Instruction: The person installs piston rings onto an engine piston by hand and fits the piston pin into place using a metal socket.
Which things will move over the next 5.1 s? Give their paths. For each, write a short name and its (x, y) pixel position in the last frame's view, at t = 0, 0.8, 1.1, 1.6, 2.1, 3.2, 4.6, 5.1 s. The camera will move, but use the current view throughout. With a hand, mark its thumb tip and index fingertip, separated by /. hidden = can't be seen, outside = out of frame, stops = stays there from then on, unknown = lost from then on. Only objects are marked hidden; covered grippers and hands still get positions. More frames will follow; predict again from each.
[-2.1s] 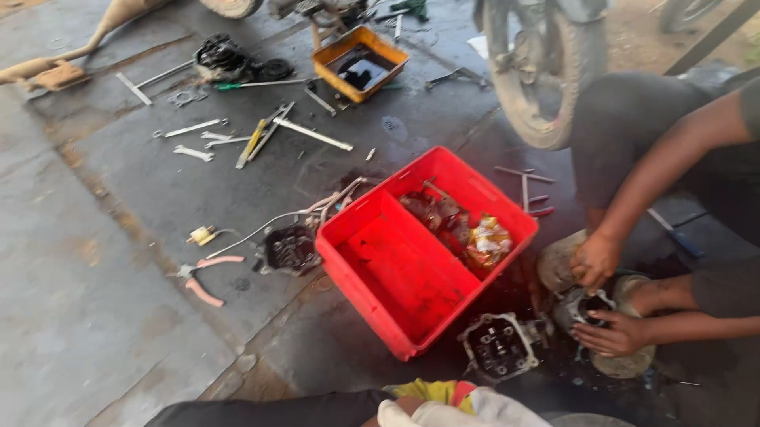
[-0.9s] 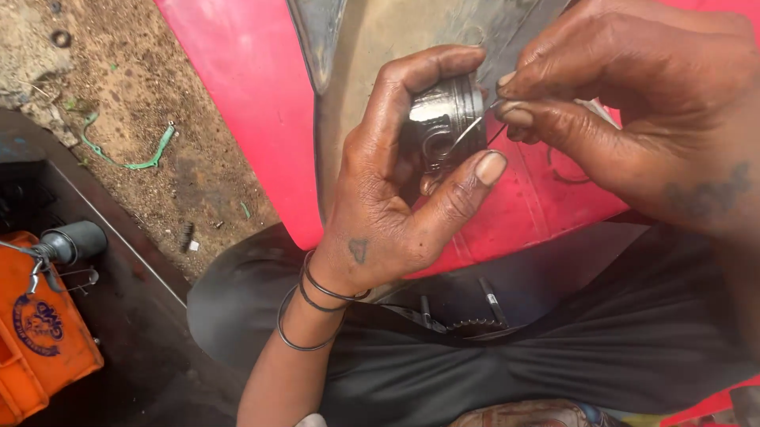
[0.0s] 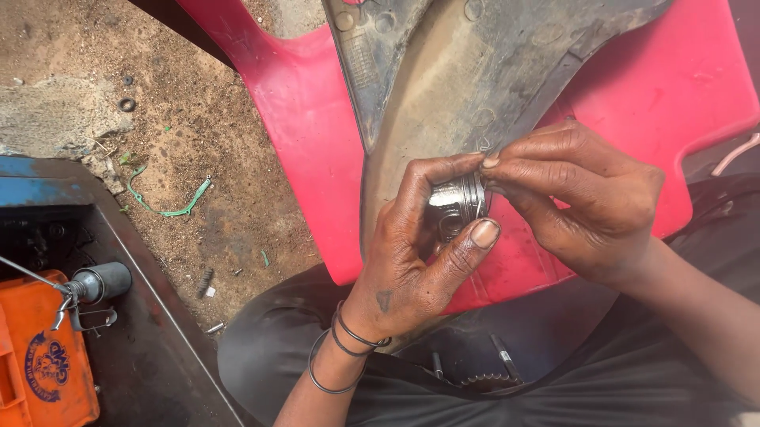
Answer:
metal engine piston: (457, 210) (457, 211) (456, 203) (454, 196) (459, 198) (453, 238) (458, 222) (457, 196)
thin metal piston ring: (481, 196) (474, 199) (472, 196) (473, 192) (466, 194) (470, 236) (486, 224) (477, 183)
left hand: (491, 228)/(476, 164) (470, 229)/(463, 173) (472, 219)/(459, 172) (464, 197)/(461, 164) (430, 182)/(453, 156) (452, 245)/(459, 201) (471, 214)/(475, 173) (473, 214)/(443, 159)
right hand: (498, 182)/(497, 166) (491, 191)/(486, 173) (487, 183)/(487, 164) (485, 173)/(489, 150) (479, 173)/(473, 151) (496, 227)/(487, 205) (500, 204)/(507, 168) (489, 245)/(495, 165)

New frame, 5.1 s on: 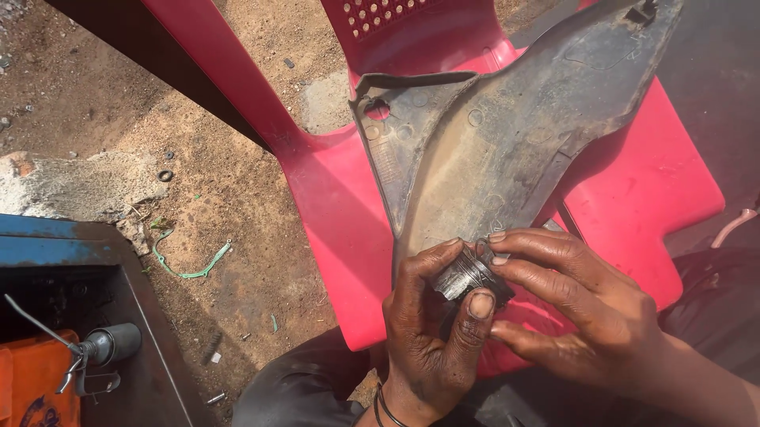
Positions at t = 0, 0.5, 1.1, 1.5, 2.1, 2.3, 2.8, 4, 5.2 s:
metal engine piston: (469, 280) (471, 283) (480, 271) (480, 273) (473, 261) (463, 262) (454, 260) (462, 259) (470, 271)
thin metal piston ring: (486, 270) (490, 273) (496, 254) (494, 260) (490, 253) (482, 250) (476, 246) (481, 253) (482, 257)
left hand: (483, 298)/(457, 248) (492, 303)/(462, 249) (499, 302)/(464, 242) (496, 300)/(464, 244) (483, 291)/(465, 237) (478, 286)/(456, 233) (474, 282)/(453, 232) (472, 291)/(448, 242) (459, 241)/(477, 229)
right hand: (495, 324)/(501, 258) (508, 323)/(511, 276) (516, 296)/(553, 273) (508, 298)/(545, 277) (498, 295)/(533, 278) (501, 286)/(533, 261) (490, 296)/(507, 289) (501, 299)/(512, 254) (495, 285)/(505, 262)

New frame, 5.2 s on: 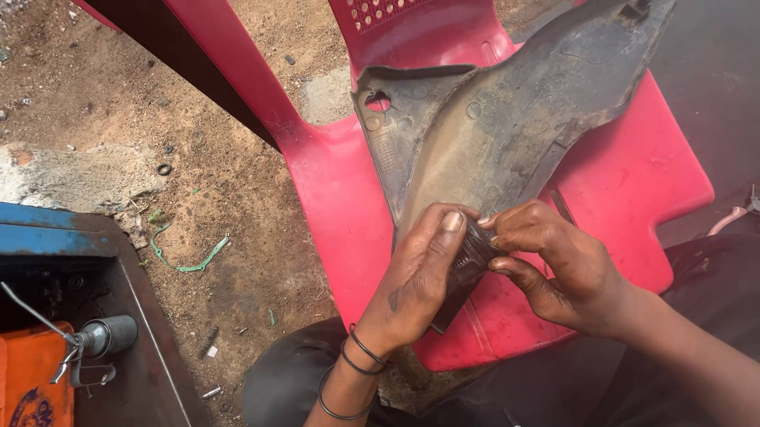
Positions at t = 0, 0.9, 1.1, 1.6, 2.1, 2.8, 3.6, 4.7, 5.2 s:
metal engine piston: (470, 251) (480, 226) (490, 204) (493, 208) (492, 213) (493, 196) (519, 205) (495, 204) (489, 222)
thin metal piston ring: (481, 240) (491, 211) (496, 188) (500, 194) (500, 200) (493, 180) (521, 189) hidden hidden
left hand: (460, 221)/(477, 214) (516, 270)/(486, 192) (529, 237)/(495, 173) (526, 248)/(497, 172) (506, 240)/(494, 180) (537, 219)/(486, 157) (552, 241)/(506, 158) (458, 190)/(505, 178) (433, 190)/(506, 197)
right hand: (493, 267)/(503, 243) (522, 243)/(509, 213) (530, 214)/(518, 187) (532, 224)/(517, 195) (536, 232)/(534, 212) (529, 206)/(539, 190) (546, 230)/(569, 208) (534, 235)/(556, 211) (532, 257)/(527, 208)

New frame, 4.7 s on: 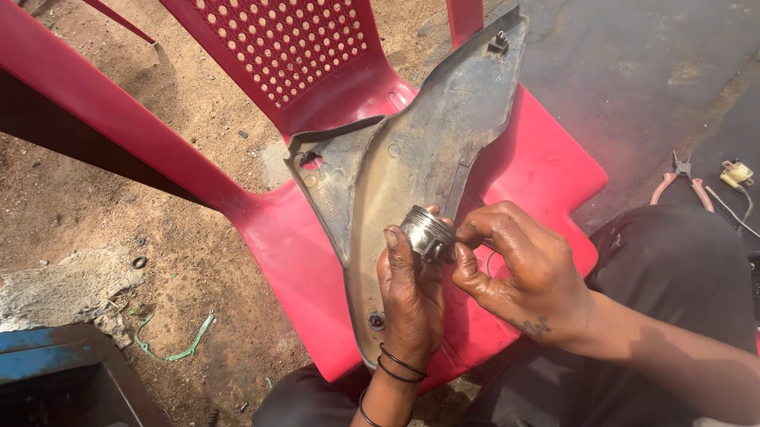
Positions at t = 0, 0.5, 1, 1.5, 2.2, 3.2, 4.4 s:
metal engine piston: (426, 235) (422, 252) (416, 250) (418, 249) (412, 248) (434, 260) (435, 247)
left hand: (388, 232)/(432, 209) (371, 234)/(437, 225) (372, 239)/(426, 236) (378, 232)/(429, 222) (385, 224)/(428, 222) (401, 236)/(436, 221) (456, 273)/(433, 224)
right hand: (461, 256)/(467, 232) (462, 276)/(443, 236) (457, 268)/(448, 234) (457, 261)/(459, 225) (451, 266)/(450, 226) (456, 281)/(426, 212) (472, 274)/(455, 215)

